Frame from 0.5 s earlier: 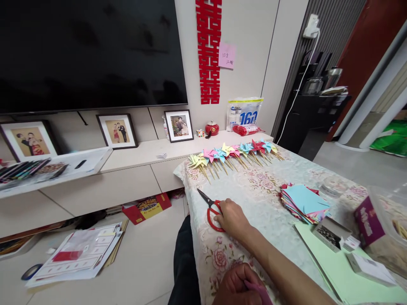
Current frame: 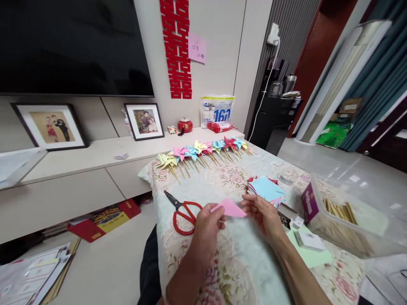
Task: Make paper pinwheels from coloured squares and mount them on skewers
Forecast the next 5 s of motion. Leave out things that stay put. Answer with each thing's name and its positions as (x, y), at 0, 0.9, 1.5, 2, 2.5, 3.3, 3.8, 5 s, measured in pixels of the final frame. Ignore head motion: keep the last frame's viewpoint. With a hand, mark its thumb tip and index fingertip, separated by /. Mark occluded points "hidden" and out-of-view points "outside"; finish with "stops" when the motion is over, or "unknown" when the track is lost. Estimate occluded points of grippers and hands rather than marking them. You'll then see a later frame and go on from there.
pink paper square: (230, 209) (237, 216) (239, 215) (237, 212) (241, 217) (237, 210) (242, 223) (233, 209)
left hand: (227, 206)/(224, 209) (237, 206)/(239, 206) (241, 210)/(238, 210) (238, 207)/(233, 205) (239, 208)/(238, 209) (240, 207)/(240, 203) (229, 197)/(239, 207) (238, 205)/(236, 203)
right hand: (254, 196)/(244, 197) (242, 208)/(240, 204) (248, 201)/(239, 205) (246, 203)/(240, 204) (240, 214)/(238, 203) (244, 207)/(242, 198) (245, 215)/(242, 201) (244, 205)/(247, 190)

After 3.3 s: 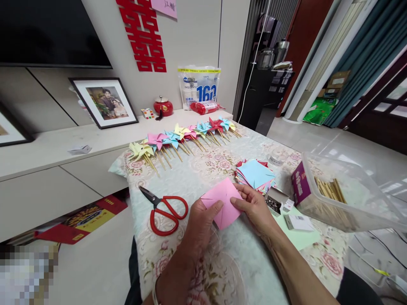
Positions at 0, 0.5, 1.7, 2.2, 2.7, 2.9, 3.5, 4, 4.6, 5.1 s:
pink paper square: (223, 202) (229, 217) (218, 201) (212, 196) (212, 192) (213, 191) (217, 195) (218, 196) (218, 195) (224, 209)
left hand: (226, 200)/(226, 194) (212, 190)/(225, 199) (223, 198)/(222, 194) (218, 194)/(215, 193) (217, 194)/(214, 193) (216, 195)/(214, 194) (221, 198)/(220, 203) (222, 201)/(223, 206) (222, 201)/(222, 206) (224, 208)/(222, 211)
right hand: (230, 199)/(229, 187) (232, 208)/(229, 190) (231, 196)/(234, 179) (220, 210)/(213, 210) (216, 213)/(213, 217) (219, 210)/(216, 214) (221, 205)/(224, 212) (222, 206)/(227, 213) (223, 204)/(227, 211) (230, 202)/(227, 184)

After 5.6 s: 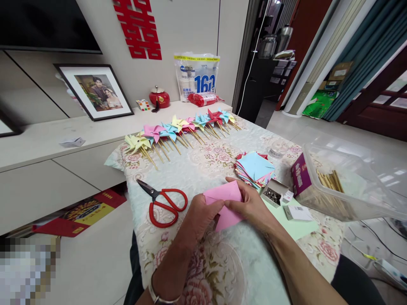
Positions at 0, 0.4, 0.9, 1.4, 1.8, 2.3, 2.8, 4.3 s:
pink paper square: (225, 202) (226, 195) (220, 194) (210, 191) (211, 190) (215, 190) (217, 193) (226, 208)
left hand: (224, 202)/(224, 204) (229, 198)/(229, 190) (221, 194)/(222, 190) (213, 190)/(214, 186) (214, 192)/(215, 189) (218, 195)/(217, 193) (222, 197)/(220, 195) (225, 210)/(225, 210)
right hand: (226, 201)/(225, 179) (228, 194)/(230, 175) (232, 187)/(236, 172) (223, 200)/(217, 200) (224, 202)/(215, 205) (222, 202)/(224, 208) (225, 203)/(227, 209) (229, 202)/(225, 180)

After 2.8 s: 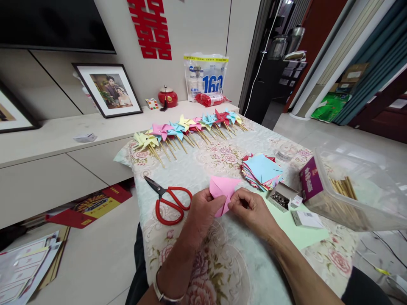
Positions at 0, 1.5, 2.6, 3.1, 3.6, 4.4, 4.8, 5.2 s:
pink paper square: (223, 193) (233, 209) (236, 197) (230, 197) (221, 194) (222, 196) stops
left hand: (229, 198)/(227, 196) (232, 212)/(232, 212) (236, 198)/(237, 192) (234, 197)/(232, 193) (222, 193)/(221, 191) (225, 196)/(223, 196) (228, 199)/(226, 196) (228, 201)/(225, 200)
right hand: (231, 205)/(233, 210) (236, 203)/(232, 181) (239, 197)/(241, 171) (233, 196)/(236, 175) (239, 197)/(235, 200) (231, 207)/(230, 212) (232, 205)/(233, 211) (235, 205)/(235, 211)

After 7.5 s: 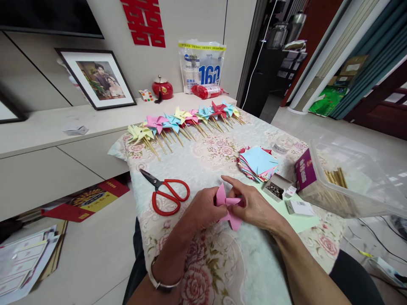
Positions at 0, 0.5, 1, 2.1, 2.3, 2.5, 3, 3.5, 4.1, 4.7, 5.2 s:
pink paper square: (228, 205) (230, 191) (226, 191) (224, 194) (218, 191) (214, 188) (213, 189) (217, 191) (217, 193) (218, 194) (219, 189)
left hand: (224, 209)/(223, 207) (228, 189)/(226, 188) (229, 191)/(226, 191) (226, 193)/(226, 193) (221, 189)/(222, 186) (217, 185)/(218, 185) (217, 186)/(216, 188) (220, 191)/(219, 193) (222, 192)/(220, 195) (223, 194)/(220, 196) (222, 188)/(218, 191)
right hand: (235, 208)/(221, 178) (233, 193)/(234, 164) (227, 193)/(229, 167) (226, 193)/(226, 170) (231, 189)/(232, 169) (232, 191)/(229, 180) (227, 196)/(223, 197) (227, 196)/(228, 200) (230, 196)/(231, 200) (229, 197)/(230, 201) (246, 181)/(244, 183)

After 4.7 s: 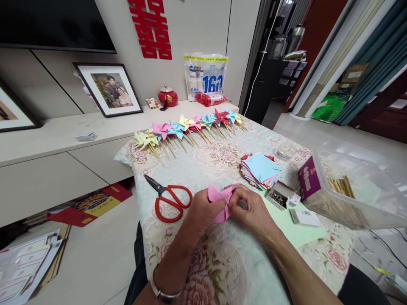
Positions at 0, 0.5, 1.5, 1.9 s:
right hand: (232, 204)/(233, 209) (249, 189)/(247, 191) (285, 197)/(286, 202) (292, 197)/(285, 199)

